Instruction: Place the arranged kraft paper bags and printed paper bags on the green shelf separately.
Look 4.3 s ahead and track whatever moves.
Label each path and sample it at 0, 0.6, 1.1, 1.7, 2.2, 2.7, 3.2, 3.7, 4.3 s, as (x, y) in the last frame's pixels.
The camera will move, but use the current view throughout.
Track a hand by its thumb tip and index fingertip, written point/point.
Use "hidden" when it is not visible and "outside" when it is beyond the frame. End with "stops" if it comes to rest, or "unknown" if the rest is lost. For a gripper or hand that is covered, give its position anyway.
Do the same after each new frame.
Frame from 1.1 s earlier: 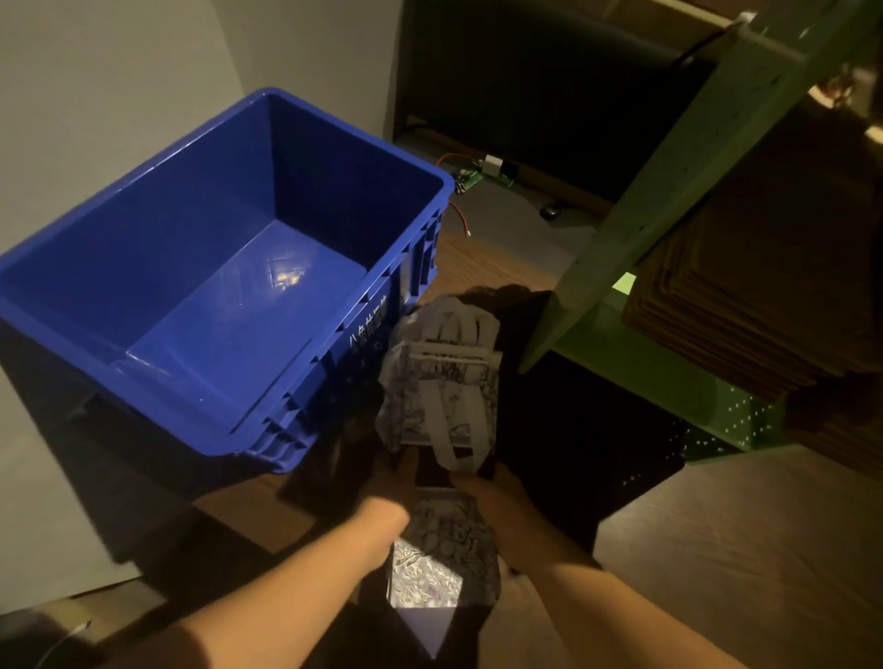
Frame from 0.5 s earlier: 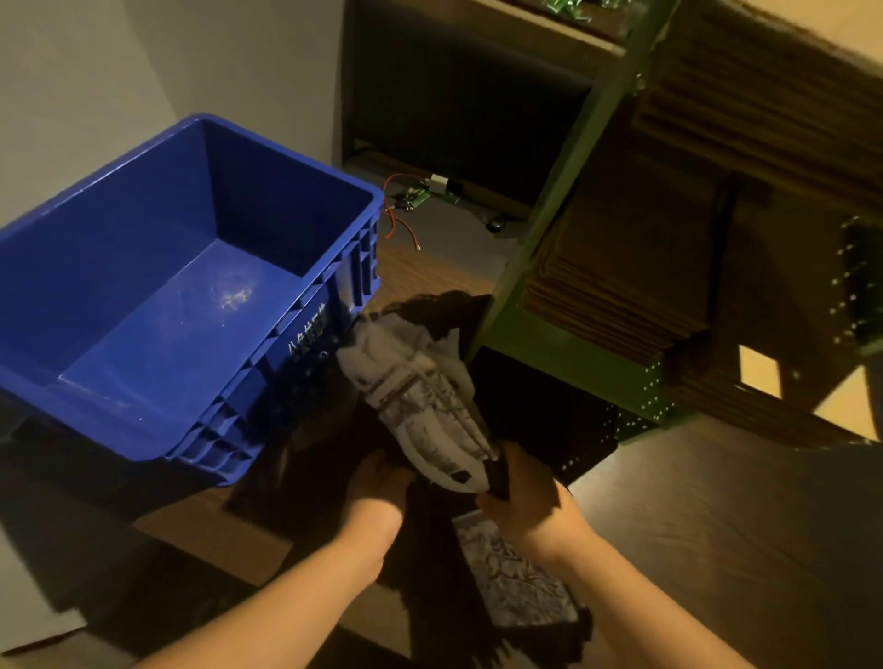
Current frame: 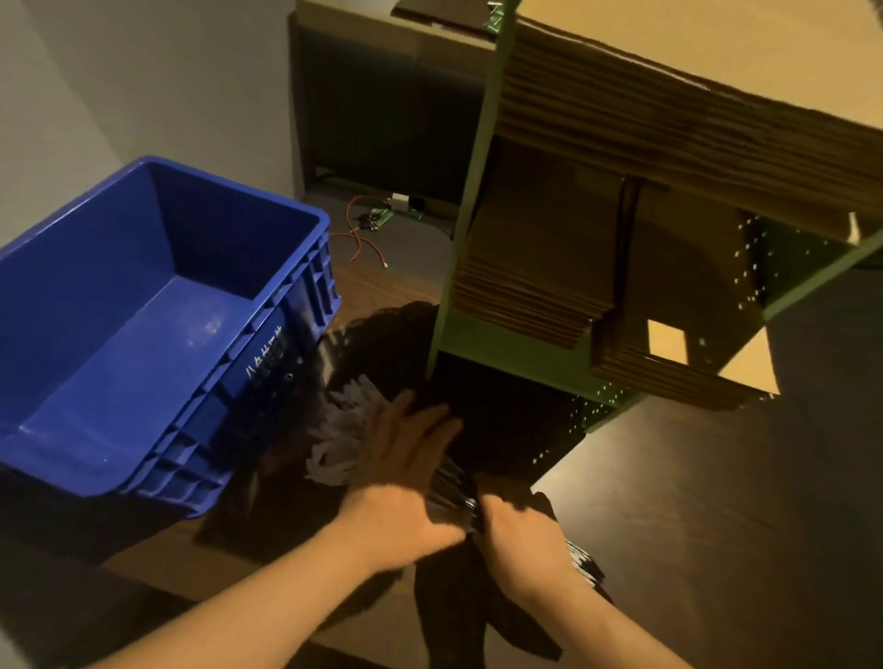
stack of printed paper bags: (448, 490) (451, 495) (449, 504) (474, 519) (492, 529) (486, 522) (495, 504) (544, 500) (552, 474)
left hand: (471, 517)/(447, 432) (419, 515)/(424, 419) (457, 538)/(456, 455) (436, 546)/(422, 484) (454, 550)/(458, 463) (466, 518)/(463, 469) (416, 497)/(418, 443) (437, 422)/(478, 427) (527, 440)/(530, 444)
right hand: (477, 522)/(474, 511) (532, 591)/(555, 523) (528, 540)/(533, 530) (569, 566)/(590, 520) (673, 546)/(612, 545) (547, 553)/(562, 524) (550, 545)/(568, 537) (578, 558)/(580, 534) (555, 478)/(549, 473)

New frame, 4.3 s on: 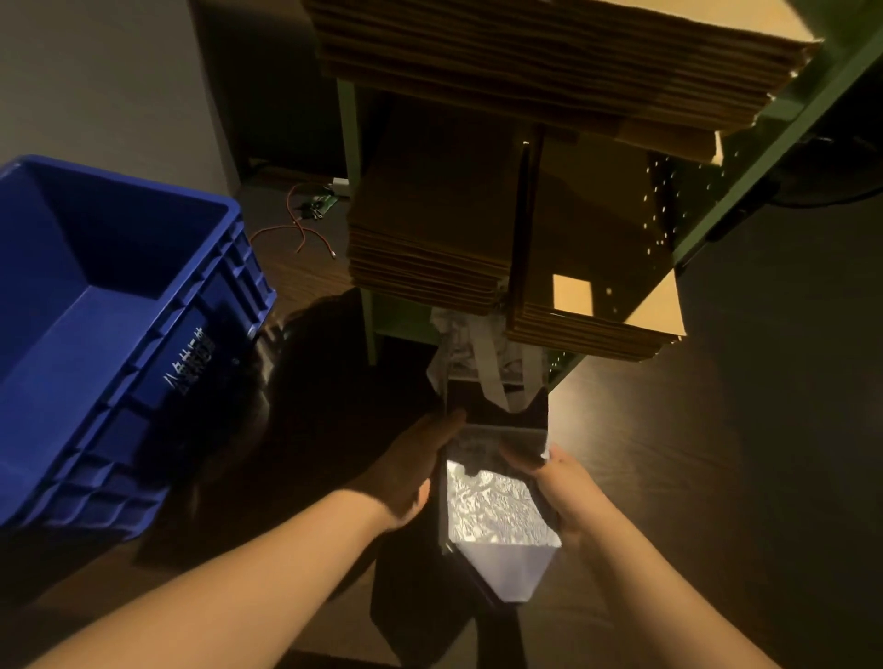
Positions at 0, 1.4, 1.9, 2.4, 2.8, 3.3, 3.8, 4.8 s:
stack of printed paper bags: (494, 444) (425, 341) (422, 339) (423, 338) (417, 340) (422, 342) (429, 336) (429, 335)
left hand: (465, 414)/(470, 417) (402, 324)/(400, 339) (373, 341)/(370, 316) (384, 335)/(384, 324) (359, 343)/(395, 345) (363, 356)/(372, 335) (389, 331)/(395, 349) (397, 330)/(408, 346)
right hand: (497, 448)/(494, 443) (437, 338)/(458, 344) (453, 339)/(442, 349) (429, 341)/(464, 335) (453, 338)/(444, 347) (469, 366)/(453, 359) (435, 356)/(434, 347) (429, 346)/(457, 345)

